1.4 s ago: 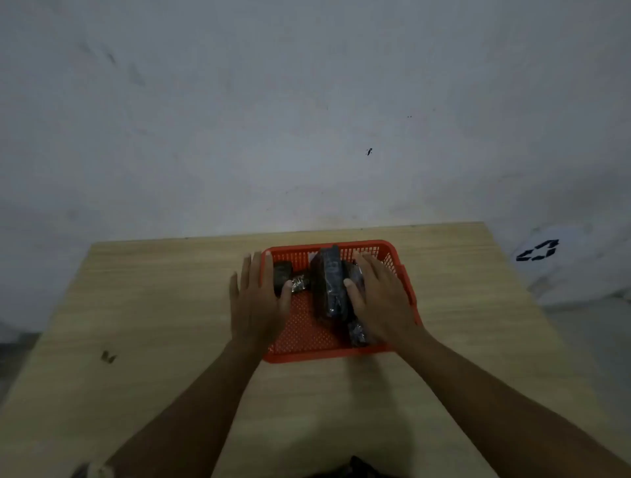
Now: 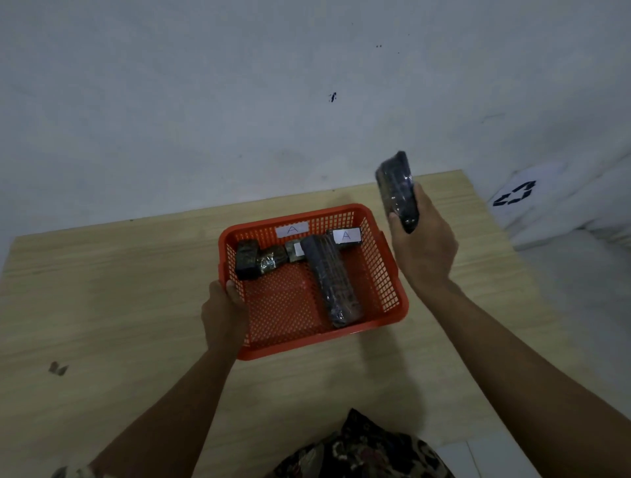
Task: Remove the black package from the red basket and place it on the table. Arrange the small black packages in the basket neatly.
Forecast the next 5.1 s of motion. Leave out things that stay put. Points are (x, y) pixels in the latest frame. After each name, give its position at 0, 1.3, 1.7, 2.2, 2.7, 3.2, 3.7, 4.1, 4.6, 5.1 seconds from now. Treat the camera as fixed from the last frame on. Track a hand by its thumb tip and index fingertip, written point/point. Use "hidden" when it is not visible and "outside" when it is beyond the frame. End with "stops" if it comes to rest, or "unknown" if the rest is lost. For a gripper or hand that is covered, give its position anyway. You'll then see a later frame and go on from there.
wide flat black package labelled A: (397, 191) (422, 253) stops
long black package labelled A: (331, 280) (331, 280) (341, 252) (366, 203) (398, 181) (393, 192) (389, 194) (385, 200) stops
left hand: (227, 281)/(228, 291) (250, 273)/(231, 249) (307, 222)/(297, 205) (297, 218)/(290, 224) (297, 221)/(291, 227) (298, 221)/(291, 227) (299, 221)/(294, 223) (284, 223)/(278, 231) (286, 223)/(279, 229) (280, 225)/(275, 231)
right hand: (395, 213)/(419, 179) (363, 248)/(365, 237) (310, 301)/(334, 254) (376, 236)/(374, 214) (405, 189)/(410, 186) (387, 201)/(405, 196) (377, 196)/(382, 187) (334, 244)/(333, 234) (344, 249)/(335, 237) (285, 267)/(284, 253)

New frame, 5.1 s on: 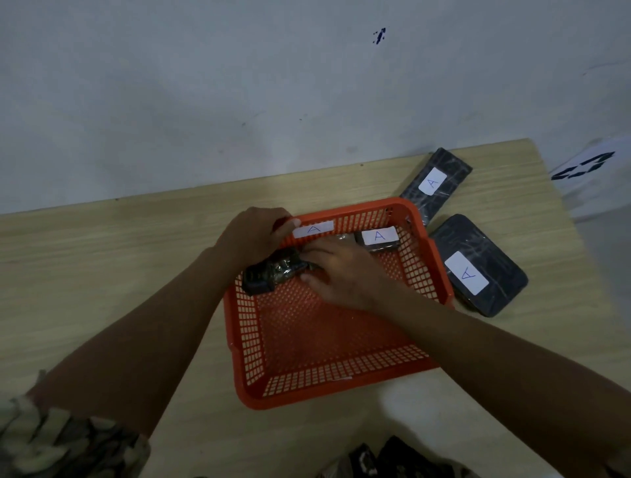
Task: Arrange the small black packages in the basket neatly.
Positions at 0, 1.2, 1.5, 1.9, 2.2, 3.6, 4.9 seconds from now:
small black package with small A label: (257, 281) (352, 281) (357, 281) (368, 271) (364, 270) (379, 266) (387, 265)
small shiny dark package labelled A: (286, 265) (286, 265) (286, 265) (286, 265) (286, 265) (286, 265) (285, 295)
right hand: (303, 277)/(301, 256) (367, 296)/(362, 274) (358, 301)/(354, 266) (380, 255)/(367, 262) (375, 245)/(368, 254) (364, 278)/(381, 253) (308, 312)/(285, 291)

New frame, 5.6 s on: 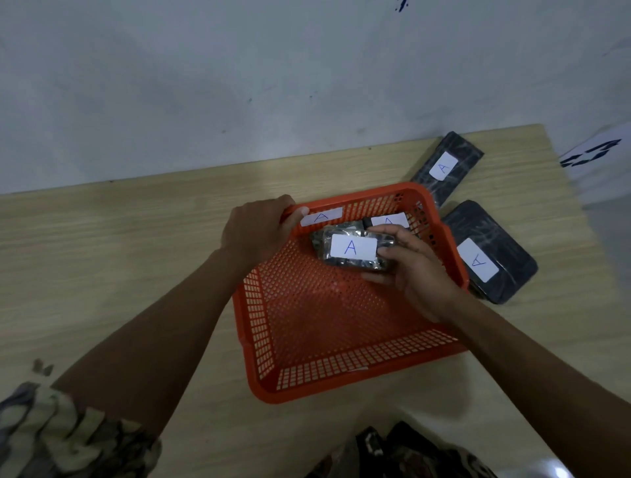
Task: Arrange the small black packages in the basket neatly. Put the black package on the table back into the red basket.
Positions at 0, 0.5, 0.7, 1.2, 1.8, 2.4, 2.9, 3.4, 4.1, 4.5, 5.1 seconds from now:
wide flat black package labelled A: (490, 251) (490, 251) (490, 251) (490, 251) (490, 251) (490, 251) (466, 253) (487, 238) (436, 247) (367, 317) (387, 313)
small shiny dark package labelled A: (357, 249) (340, 275) (337, 272) (336, 271) (336, 270) (343, 268) stops
left hand: (304, 207)/(290, 213) (305, 207)/(289, 211) (305, 206)/(289, 212) (305, 208)/(289, 213) (305, 208)/(290, 214) (382, 196)/(368, 190) (390, 192)/(371, 194) (388, 195)/(370, 194) (416, 244)/(414, 235) (348, 304)/(341, 279) (370, 301)/(343, 293)
right hand: (376, 251)/(366, 232) (354, 277)/(349, 261) (340, 295)/(342, 263) (347, 278)/(348, 257) (357, 282)/(353, 254) (483, 223)/(480, 216) (464, 243)/(497, 212) (490, 223)/(528, 198) (537, 236)/(501, 236) (469, 275)/(449, 264) (466, 273)/(448, 270)

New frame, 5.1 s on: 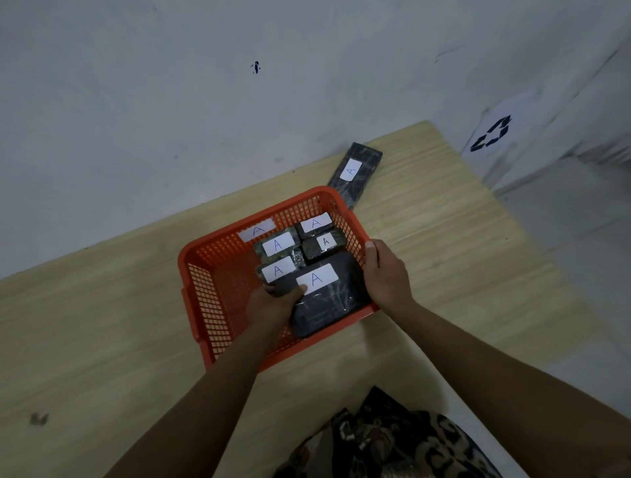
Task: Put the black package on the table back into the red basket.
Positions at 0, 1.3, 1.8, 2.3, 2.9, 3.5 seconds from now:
long black package labelled A: (354, 174) (349, 168) (339, 129) (256, 261) (229, 310) (231, 316)
left hand: (305, 287)/(288, 290) (264, 209)/(253, 229) (251, 219)/(243, 216) (190, 267)/(189, 268) (182, 276)/(198, 278) (179, 245)/(155, 235)
right hand: (369, 243)/(362, 246) (327, 179)/(360, 179) (333, 153)/(358, 123) (253, 272)/(278, 231) (236, 306)/(250, 278) (235, 269)/(231, 242)

